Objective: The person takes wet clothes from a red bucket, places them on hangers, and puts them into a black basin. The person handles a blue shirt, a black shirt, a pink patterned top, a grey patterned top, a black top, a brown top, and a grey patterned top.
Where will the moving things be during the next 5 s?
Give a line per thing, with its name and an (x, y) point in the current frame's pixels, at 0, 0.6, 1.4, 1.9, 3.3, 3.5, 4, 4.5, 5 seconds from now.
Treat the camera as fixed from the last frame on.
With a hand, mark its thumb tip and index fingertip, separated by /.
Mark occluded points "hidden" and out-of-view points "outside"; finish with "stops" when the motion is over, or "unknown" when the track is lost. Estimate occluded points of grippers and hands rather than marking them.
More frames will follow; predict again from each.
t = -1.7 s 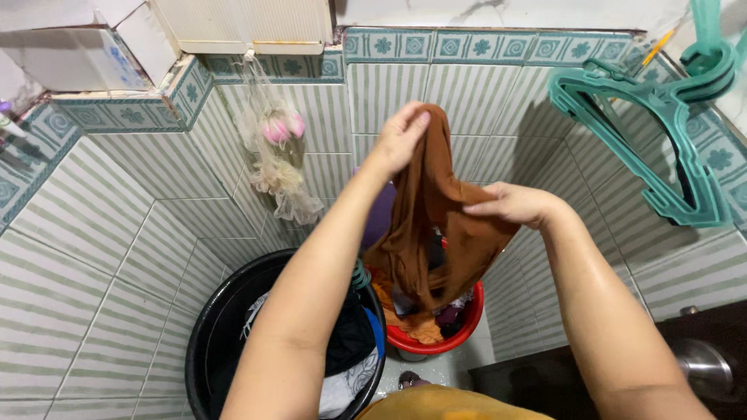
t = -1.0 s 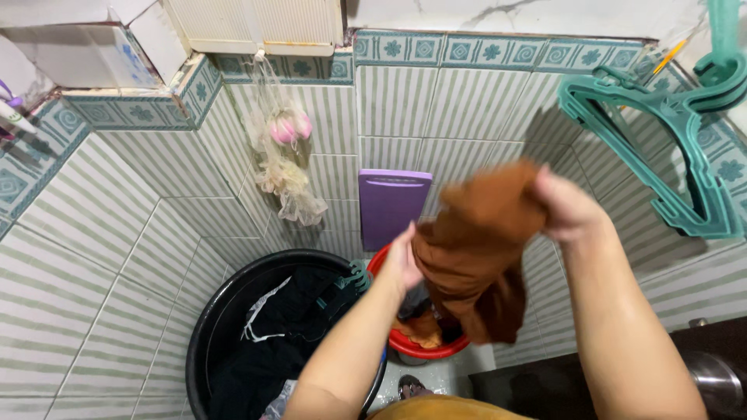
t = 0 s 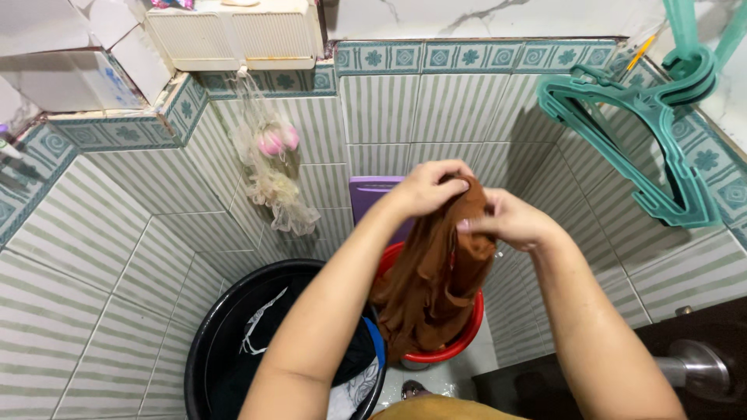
brown sleeveless top: (434, 268) (437, 240) (446, 265) (435, 262) (441, 268) (433, 272) (430, 268) (427, 263) (438, 215)
teal plastic hanger: (636, 123) (636, 123) (654, 124) (658, 98) (427, 192) (424, 190) (416, 179) (424, 180) (453, 107)
left hand: (463, 185)/(468, 180) (361, 216)/(376, 217) (492, 158)/(498, 154) (458, 157)/(466, 150) (377, 189)/(384, 179) (401, 190)/(406, 182) (397, 179)/(394, 167) (406, 174)/(407, 163) (384, 258)/(333, 218)
right hand: (463, 222)/(451, 198) (562, 171)/(567, 169) (650, 146)/(684, 127) (676, 145)/(692, 137) (455, 196)/(453, 182) (443, 195)/(444, 178) (500, 199)/(498, 184) (495, 205)/(495, 193) (552, 149)/(537, 156)

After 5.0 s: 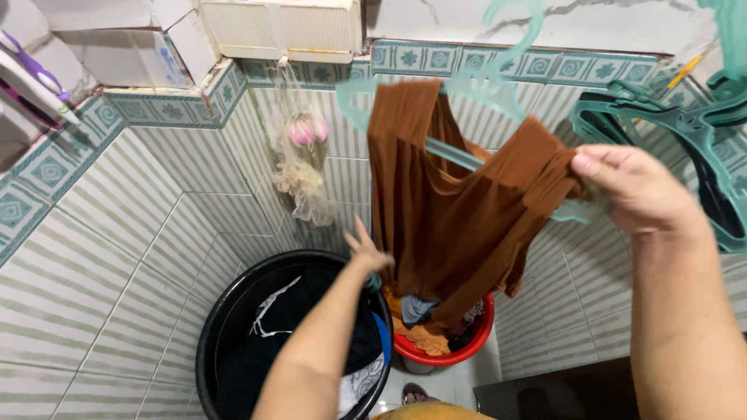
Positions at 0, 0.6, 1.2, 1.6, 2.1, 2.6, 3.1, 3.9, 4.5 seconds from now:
brown sleeveless top: (455, 216) (381, 189) (282, 344) (296, 343) (281, 345) stops
teal plastic hanger: (481, 111) (405, 85) (302, 284) (330, 284) stops
pale pink floral top: (472, 313) (472, 313) (472, 313) (472, 313) (472, 313) (448, 301) (482, 253) (461, 272) (469, 310)
left hand: (396, 258)/(351, 213) (294, 226)/(307, 205) (209, 355)/(201, 354) (245, 347)/(214, 341) (392, 332)/(389, 317) (408, 325)/(407, 314) (431, 266)/(434, 252) (455, 186)/(466, 187) (426, 247)/(429, 257)
right hand: (578, 160)/(561, 166) (494, 131)/(477, 140) (355, 313)/(349, 318) (366, 322)/(365, 322) (450, 327)/(460, 311) (450, 294)/(452, 292) (546, 222)/(561, 216) (482, 286)/(501, 260) (499, 239)/(469, 242)

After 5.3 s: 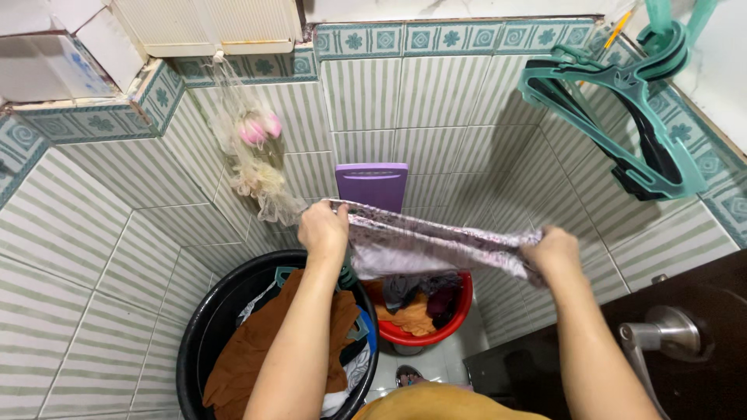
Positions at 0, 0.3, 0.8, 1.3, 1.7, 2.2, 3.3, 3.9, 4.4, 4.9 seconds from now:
pale pink floral top: (432, 247) (430, 256) (418, 251) (412, 262) (476, 247) (452, 221) (418, 226) (413, 235) (417, 198) (409, 213)
teal plastic hanger: (616, 99) (616, 99) (616, 99) (616, 99) (616, 99) (616, 99) (593, 93) (555, 95) (506, 129) (448, 176)
left hand: (340, 208)/(339, 208) (339, 216)/(350, 214) (364, 218)/(364, 210) (419, 225)/(425, 222) (380, 252)/(392, 247) (372, 194)/(380, 179) (445, 175)/(440, 153) (444, 159)/(440, 149) (350, 152)/(366, 120) (317, 151)/(334, 135)
right hand: (523, 248)/(541, 239) (526, 238)/(542, 226) (507, 207)/(506, 196) (448, 242)/(445, 232) (522, 193)/(543, 182) (546, 230)/(535, 211) (655, 88)/(666, 94) (572, 145)/(573, 139) (523, 175)/(519, 169) (493, 192)/(489, 178)

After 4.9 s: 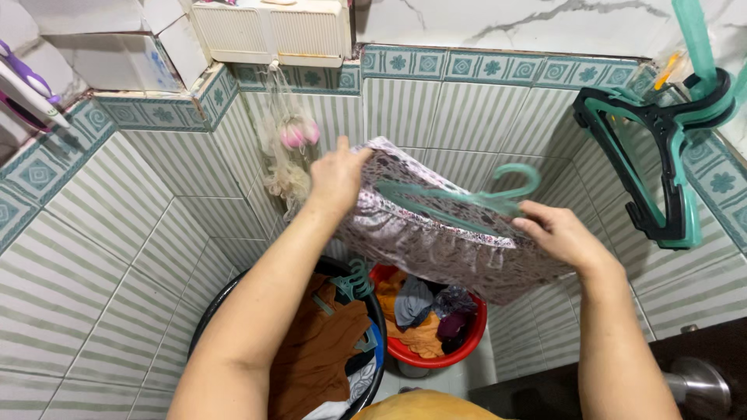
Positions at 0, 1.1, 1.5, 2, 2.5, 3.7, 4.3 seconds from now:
pale pink floral top: (432, 233) (410, 259) (416, 248) (302, 287) (266, 365) (287, 348) (287, 348)
teal plastic hanger: (473, 204) (443, 219) (413, 206) (294, 258) (303, 301) (331, 314) (331, 314)
grey-blue garment: (413, 301) (413, 301) (413, 301) (413, 301) (413, 301) (417, 296) (443, 297)
left hand: (352, 164)/(370, 152) (415, 214)/(405, 208) (390, 215)/(384, 202) (261, 261)/(266, 237) (279, 287)/(293, 281) (403, 317)/(400, 301) (405, 298)/(401, 311)
right hand: (517, 223)/(515, 209) (521, 219)/(521, 210) (471, 217)/(469, 202) (350, 292)/(347, 280) (316, 348)/(309, 340) (419, 306)/(441, 299) (471, 314)/(473, 308)

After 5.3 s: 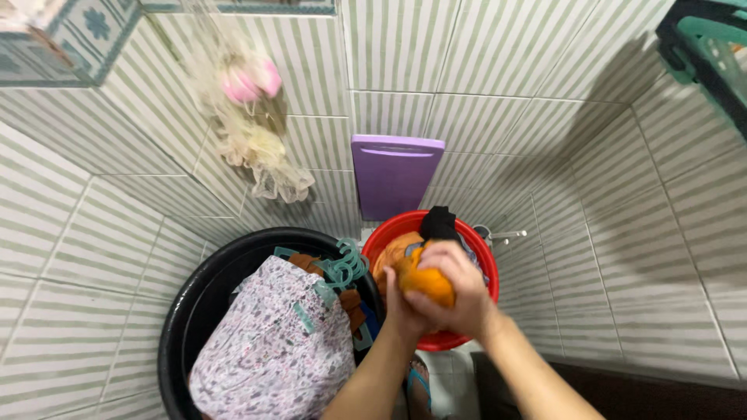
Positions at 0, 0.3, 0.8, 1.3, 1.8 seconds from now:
bright orange garment: (425, 280) (469, 278) (471, 281) (415, 280) (453, 276)
left hand: (379, 269)/(428, 257) (400, 239)/(430, 225) (428, 276)/(444, 220) (412, 259)/(414, 265) (406, 243)/(426, 209)
right hand: (410, 296)/(423, 267) (531, 249)/(509, 250) (503, 274)/(510, 241) (444, 338)/(415, 331) (547, 298)/(534, 269)

